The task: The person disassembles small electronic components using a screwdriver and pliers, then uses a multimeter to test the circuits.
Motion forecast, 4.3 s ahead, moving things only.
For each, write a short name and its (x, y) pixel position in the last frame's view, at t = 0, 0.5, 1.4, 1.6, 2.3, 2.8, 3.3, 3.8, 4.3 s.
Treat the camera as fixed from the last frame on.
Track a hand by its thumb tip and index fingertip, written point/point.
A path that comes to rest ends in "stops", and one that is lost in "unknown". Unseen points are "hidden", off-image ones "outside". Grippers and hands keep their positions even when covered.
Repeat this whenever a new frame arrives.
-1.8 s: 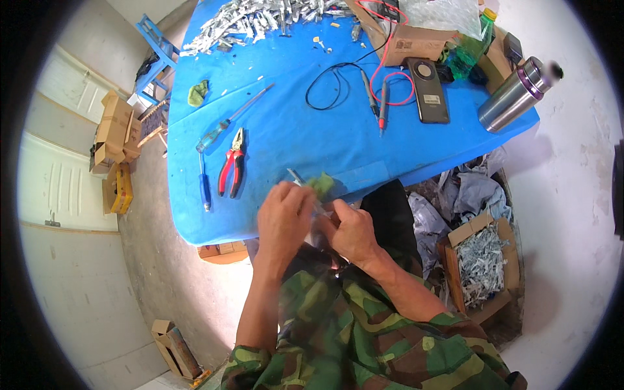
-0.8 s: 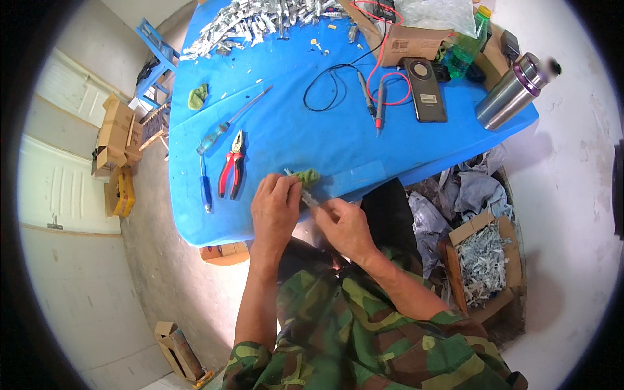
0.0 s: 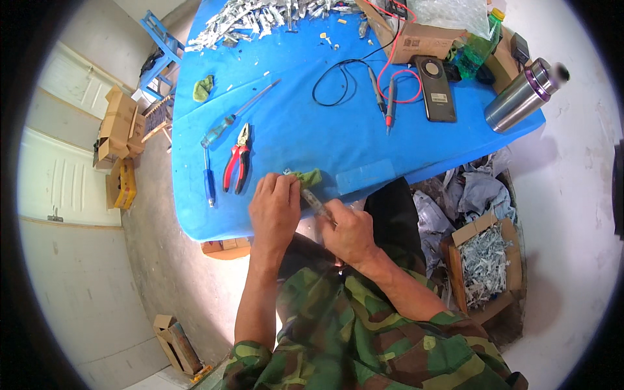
slim silver metal component: (310, 198) (306, 192) (311, 199) (310, 199) (315, 204) (317, 203) (325, 207) (314, 210) (316, 193)
large green cleaning cloth: (306, 179) (323, 191) (317, 186) (314, 183) (316, 185) (312, 182) (318, 185) (322, 198) (313, 172)
left hand: (295, 183)/(293, 183) (319, 208)/(317, 205) (310, 197)/(307, 196) (301, 189)/(297, 188) (307, 194)/(303, 193) (297, 189)/(295, 189) (309, 205)/(307, 196) (319, 231)/(323, 218) (305, 181)/(302, 179)
right hand: (320, 216)/(328, 212) (322, 218)/(333, 216) (323, 217)/(333, 216) (322, 215)/(331, 215) (328, 216)/(331, 212) (321, 218)/(328, 217) (331, 220)/(334, 218) (323, 229)/(332, 234) (325, 209)/(334, 216)

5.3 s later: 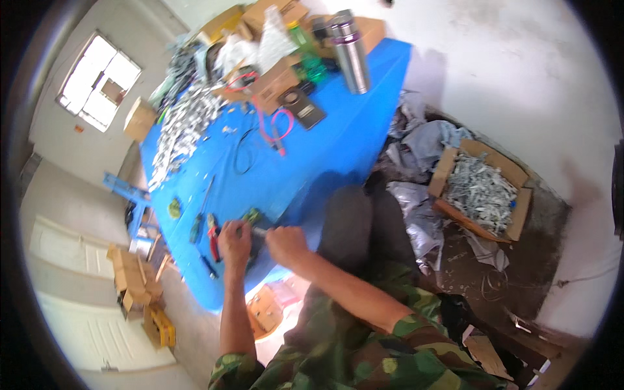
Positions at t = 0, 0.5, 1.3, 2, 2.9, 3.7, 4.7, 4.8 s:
large green cleaning cloth: (251, 217) (251, 218) (254, 222) (263, 224) (252, 224) (250, 225) (245, 229) (252, 229)
left hand: (245, 225)/(243, 225) (247, 224)/(246, 224) (255, 233)/(254, 232) (262, 237)/(260, 234) (251, 234)/(250, 234) (247, 234)/(246, 234) (244, 239)/(242, 238) (251, 241)/(249, 239)

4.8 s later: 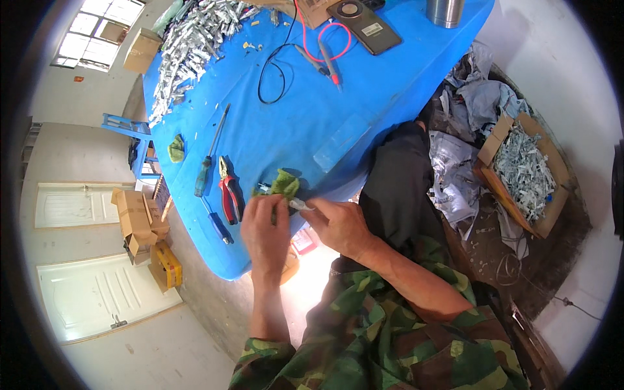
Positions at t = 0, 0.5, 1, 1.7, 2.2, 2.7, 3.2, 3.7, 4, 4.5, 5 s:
slim silver metal component: (293, 202) (286, 203) (292, 207) (289, 204) (288, 201) (284, 203) (291, 204) (305, 173) (317, 160) (312, 171) (296, 195)
large green cleaning cloth: (283, 185) (273, 185) (288, 189) (291, 191) (292, 193) (270, 184) (280, 187) (244, 170) (243, 156) (247, 139) (247, 139)
left hand: (281, 202)/(278, 200) (270, 196)/(268, 196) (286, 205)/(283, 203) (290, 208)/(288, 205) (289, 210)/(287, 209) (266, 196)/(265, 196) (279, 202)/(276, 200) (234, 178)/(232, 177) (230, 165)/(229, 163) (266, 169)/(267, 157) (276, 194)/(278, 183)
right hand: (307, 212)/(314, 211) (305, 215)/(314, 215) (308, 218)/(311, 215) (309, 220)/(311, 214) (310, 219)/(315, 218) (306, 218)/(311, 214) (309, 217)/(315, 216) (335, 190)/(328, 195) (350, 183)/(336, 190) (347, 188)/(333, 200) (323, 213)/(313, 208)

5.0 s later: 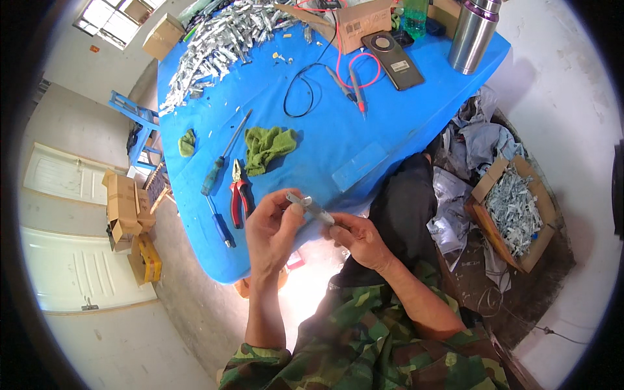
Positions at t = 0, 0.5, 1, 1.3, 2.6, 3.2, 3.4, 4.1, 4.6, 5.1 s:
slim silver metal component: (311, 208) (321, 218) (315, 221) (314, 223) (313, 212) stops
long teal-handled screwdriver: (221, 158) (221, 158) (221, 158) (221, 158) (213, 161) (259, 260) (255, 263) stops
left hand: (296, 204)/(298, 193) (306, 210)/(306, 213) (299, 205)/(302, 220) (298, 205)/(301, 222) (211, 180)/(203, 177) (244, 282)/(236, 264) (240, 285)/(235, 268) (235, 283)/(230, 265) (243, 279)/(234, 261) (250, 273)/(241, 262)
right hand: (332, 228)/(322, 223) (327, 234)/(320, 221) (329, 236)/(314, 234) (326, 238)/(314, 240) (323, 229)/(314, 233) (322, 217)/(311, 229) (321, 217)/(310, 230) (319, 218)/(313, 232) (315, 219)/(315, 234) (311, 221)/(319, 238)

